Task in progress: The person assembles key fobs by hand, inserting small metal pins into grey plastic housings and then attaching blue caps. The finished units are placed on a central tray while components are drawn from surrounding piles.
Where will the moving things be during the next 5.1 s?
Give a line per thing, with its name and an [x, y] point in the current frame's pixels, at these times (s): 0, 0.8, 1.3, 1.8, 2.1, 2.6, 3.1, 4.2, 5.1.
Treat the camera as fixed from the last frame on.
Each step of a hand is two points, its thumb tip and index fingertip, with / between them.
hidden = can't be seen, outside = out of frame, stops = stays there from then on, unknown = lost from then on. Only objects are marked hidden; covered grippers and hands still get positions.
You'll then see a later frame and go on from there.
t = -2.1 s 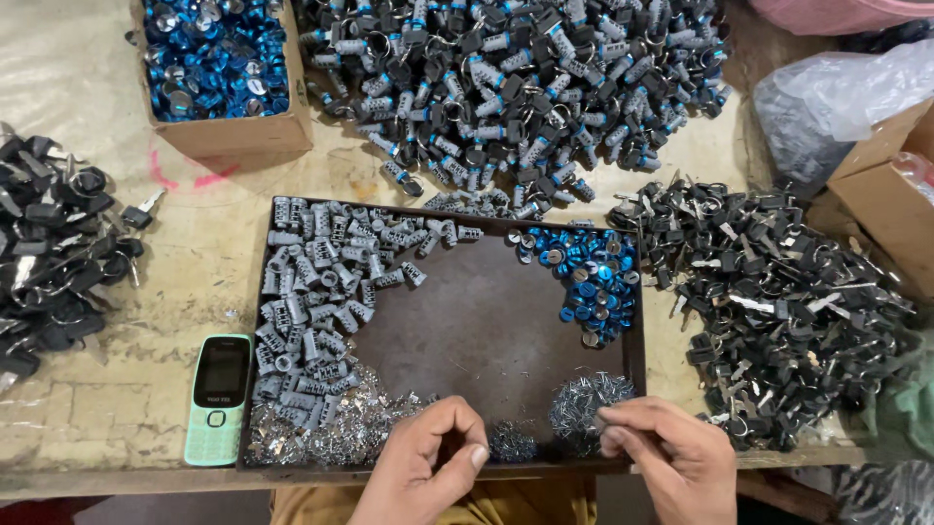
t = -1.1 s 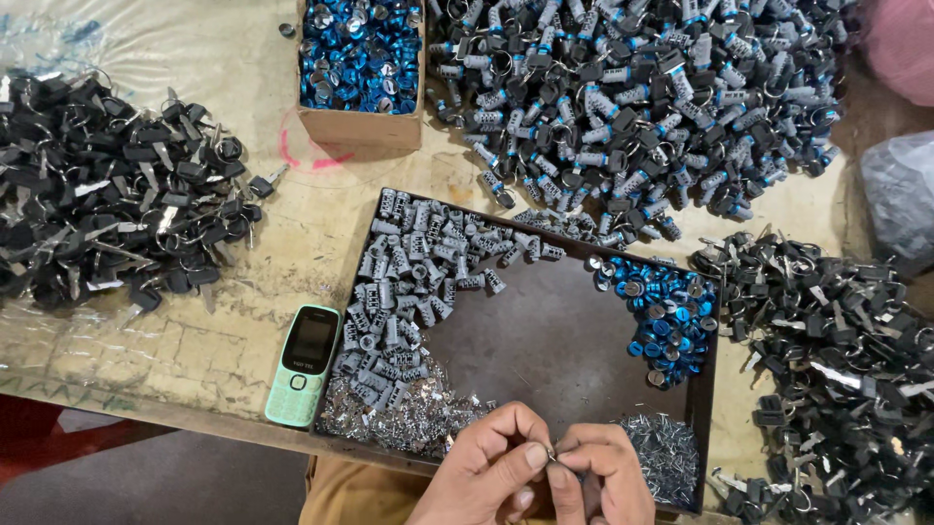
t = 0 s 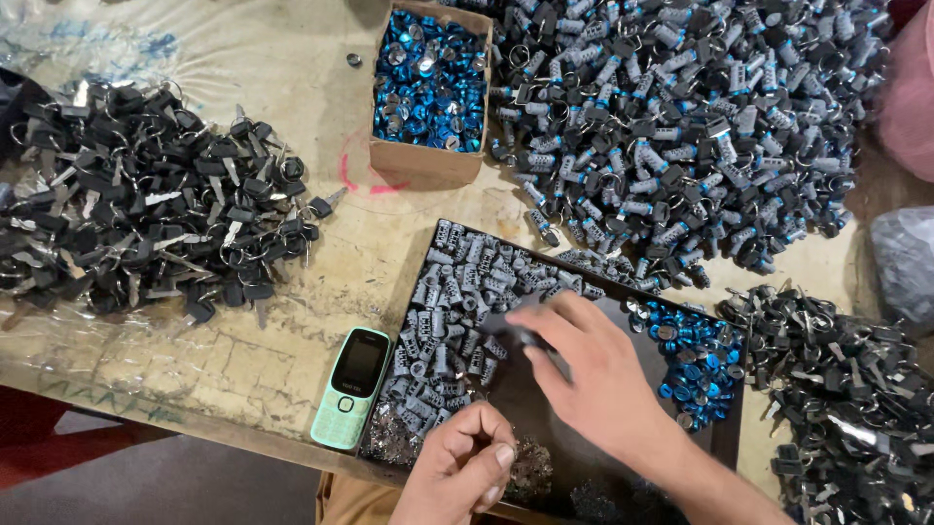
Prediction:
grey plastic lock housing: [496, 327] [514, 488] [406, 482] hidden hidden hidden hidden outside outside
blue metal cap: hidden hidden hidden hidden [451, 446] outside hidden outside outside
left hand: [512, 450]/[503, 452] [498, 486]/[481, 484] [390, 483]/[376, 480] [294, 507]/[286, 501] outside/[282, 524] outside outside outside outside
right hand: [536, 360]/[523, 332] [516, 489]/[517, 465] [418, 484]/[420, 463] [430, 445]/[439, 423] [459, 457]/[457, 440] outside outside outside outside

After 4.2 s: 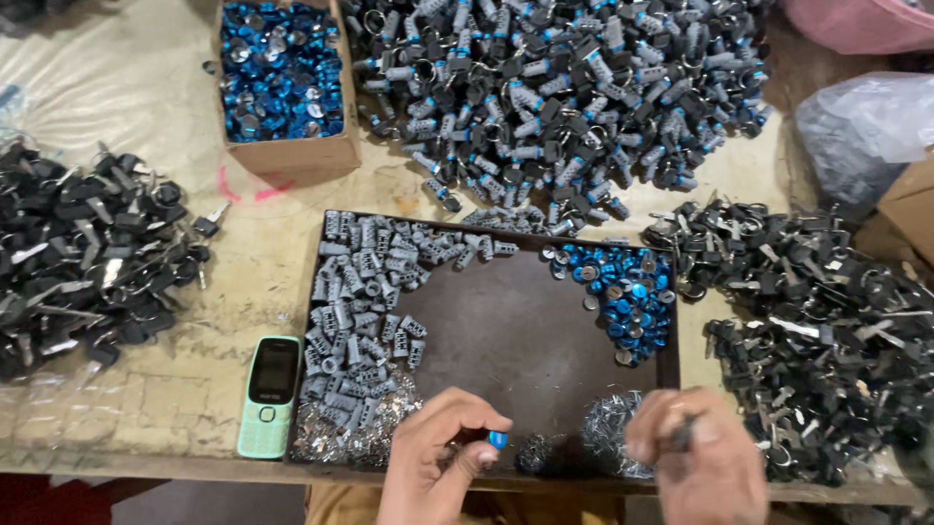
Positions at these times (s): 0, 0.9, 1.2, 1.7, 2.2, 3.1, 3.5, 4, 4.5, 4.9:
grey plastic lock housing: [482, 437] [493, 428] [486, 427] [492, 424] [497, 420] [555, 401] hidden hidden hidden hidden
blue metal cap: [498, 439] [502, 428] [503, 424] [520, 440] [511, 428] hidden hidden hidden hidden hidden
black-headed keys on a ring: [680, 433] [555, 424] [527, 418] [554, 448] [563, 436] hidden hidden hidden hidden hidden
left hand: [498, 441]/[496, 427] [505, 444]/[497, 405] [504, 437]/[493, 406] [502, 430]/[517, 438] [502, 422]/[513, 421] [436, 395]/[436, 385] [439, 389]/[438, 388] [500, 435]/[491, 419] [515, 442]/[507, 441] [511, 438]/[497, 439]
right hand: [710, 425]/[672, 427] [525, 412]/[530, 425] [522, 423]/[496, 375] [507, 449]/[529, 417] [525, 449]/[538, 399] [554, 395]/[535, 356] [506, 392]/[494, 375] [519, 425]/[523, 413] [546, 415]/[556, 390] [578, 356]/[581, 343]

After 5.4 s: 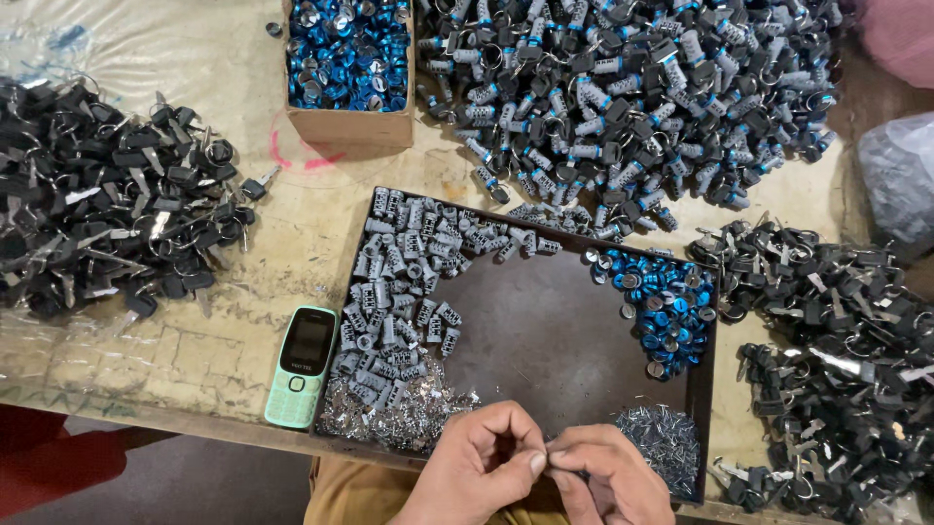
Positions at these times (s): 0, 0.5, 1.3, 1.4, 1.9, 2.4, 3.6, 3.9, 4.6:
small metal pin: hidden hidden hidden [664, 441] [566, 455] [558, 432] hidden hidden hidden
left hand: [545, 456]/[534, 458] [537, 446]/[526, 451] [523, 450]/[516, 448] [521, 451]/[514, 450] [550, 448]/[543, 451] [550, 427]/[545, 434] [491, 404]/[481, 407] [470, 403]/[463, 404] [497, 396]/[490, 399]
right hand: [561, 461]/[564, 456] [565, 449]/[560, 438] [671, 464]/[675, 450] [678, 453]/[684, 442] [586, 456]/[584, 456] [564, 443]/[576, 437] [545, 332]/[548, 304] [461, 275]/[457, 250] [535, 394]/[522, 363]

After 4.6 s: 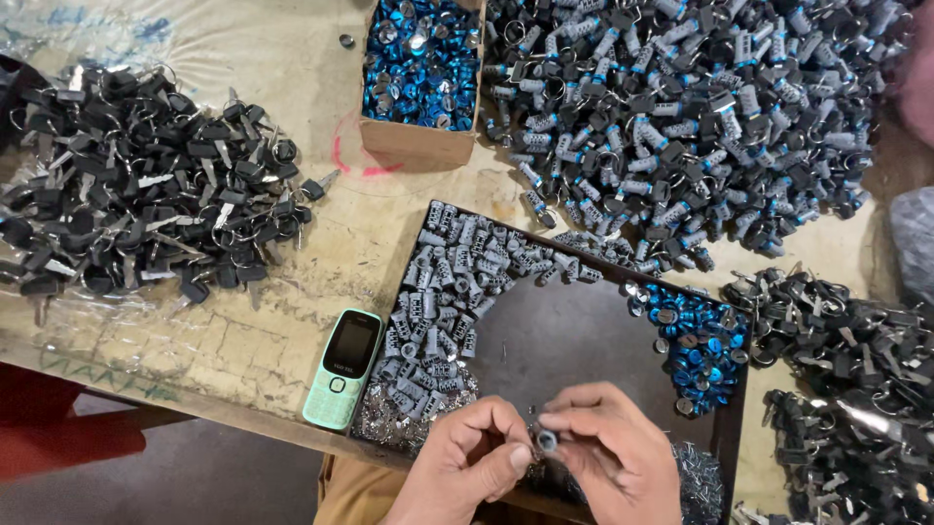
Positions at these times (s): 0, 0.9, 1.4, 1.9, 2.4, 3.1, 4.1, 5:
grey plastic lock housing: [547, 439] [555, 486] hidden hidden hidden hidden [534, 475] [531, 483]
blue metal cap: hidden hidden hidden hidden [568, 469] [541, 490] [554, 481] hidden
black-headed keys on a ring: hidden hidden hidden hidden hidden hidden outside [572, 503]
left hand: [525, 450]/[515, 450] [546, 488]/[526, 480] [554, 488]/[548, 484] [523, 471]/[524, 461] [558, 497]/[540, 476] [544, 507]/[544, 410] [550, 481]/[554, 471] [550, 508]/[566, 485]
right hand: [559, 449]/[549, 417] [564, 476]/[569, 462] [553, 474]/[571, 469] [591, 449]/[602, 409] [580, 479]/[567, 446] outside/[544, 485] outside [572, 497]/[573, 503]

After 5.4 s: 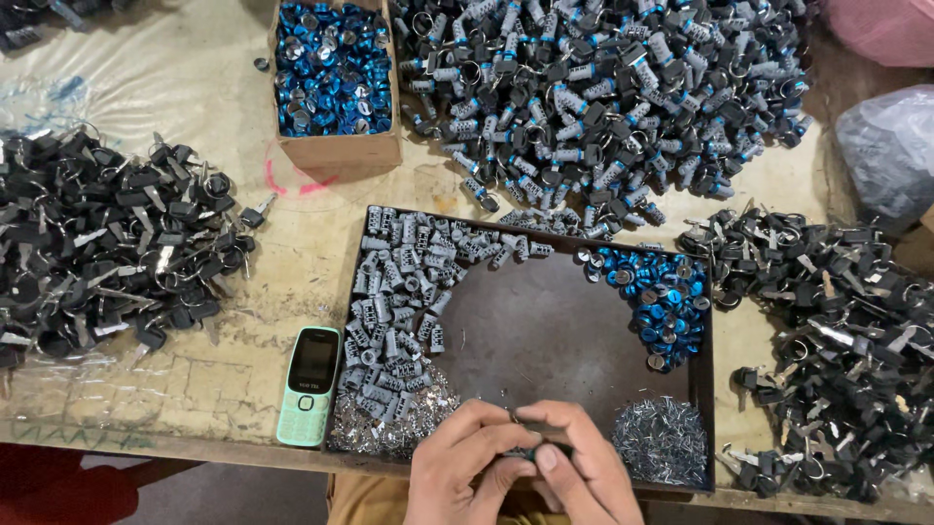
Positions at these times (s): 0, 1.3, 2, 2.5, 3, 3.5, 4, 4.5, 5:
grey plastic lock housing: [515, 455] [511, 448] [514, 461] [514, 327] stops
blue metal cap: hidden [524, 457] [529, 456] [522, 317] stops
black-headed keys on a ring: [549, 437] [561, 467] [546, 453] [540, 303] stops
left hand: [524, 458]/[521, 431] [521, 453]/[526, 444] [527, 480]/[519, 434] [467, 420]/[460, 403] [537, 499]/[524, 495] [512, 463]/[504, 465] [543, 459]/[537, 461] [527, 453]/[518, 455] [550, 454]/[539, 456]
right hand: [546, 450]/[529, 421] [557, 464]/[543, 417] [534, 469]/[507, 401] [515, 399]/[503, 382] [546, 523]/[550, 493] [590, 402]/[594, 386] [578, 453]/[574, 450] [606, 413]/[604, 415] [573, 450]/[573, 451]

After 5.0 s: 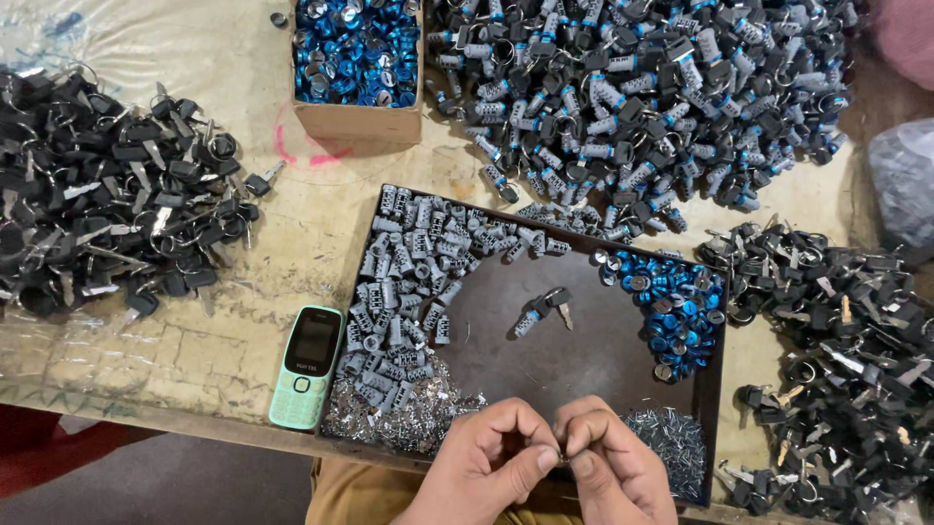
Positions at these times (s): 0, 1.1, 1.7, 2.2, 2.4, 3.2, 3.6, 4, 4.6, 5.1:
grey plastic lock housing: hidden hidden hidden hidden hidden hidden hidden hidden [468, 277] [535, 443]
small metal pin: hidden hidden [682, 456] [596, 455] [552, 455] [557, 452] hidden hidden hidden hidden
left hand: [552, 455]/[540, 456] [547, 450]/[539, 450] [530, 461]/[523, 459] [552, 460]/[544, 464] [546, 445]/[542, 454] [550, 456]/[539, 453] [504, 432]/[493, 434] [486, 425]/[475, 427] [485, 417]/[474, 422] [511, 442]/[501, 447]
right hand: [574, 453]/[573, 453] [630, 454]/[630, 422] [694, 479]/[692, 453] [611, 463]/[606, 464] [556, 455]/[566, 455] [554, 455]/[570, 456] [556, 346]/[564, 324] [479, 305]/[479, 286] [477, 293]/[470, 272] [532, 445]/[535, 421]

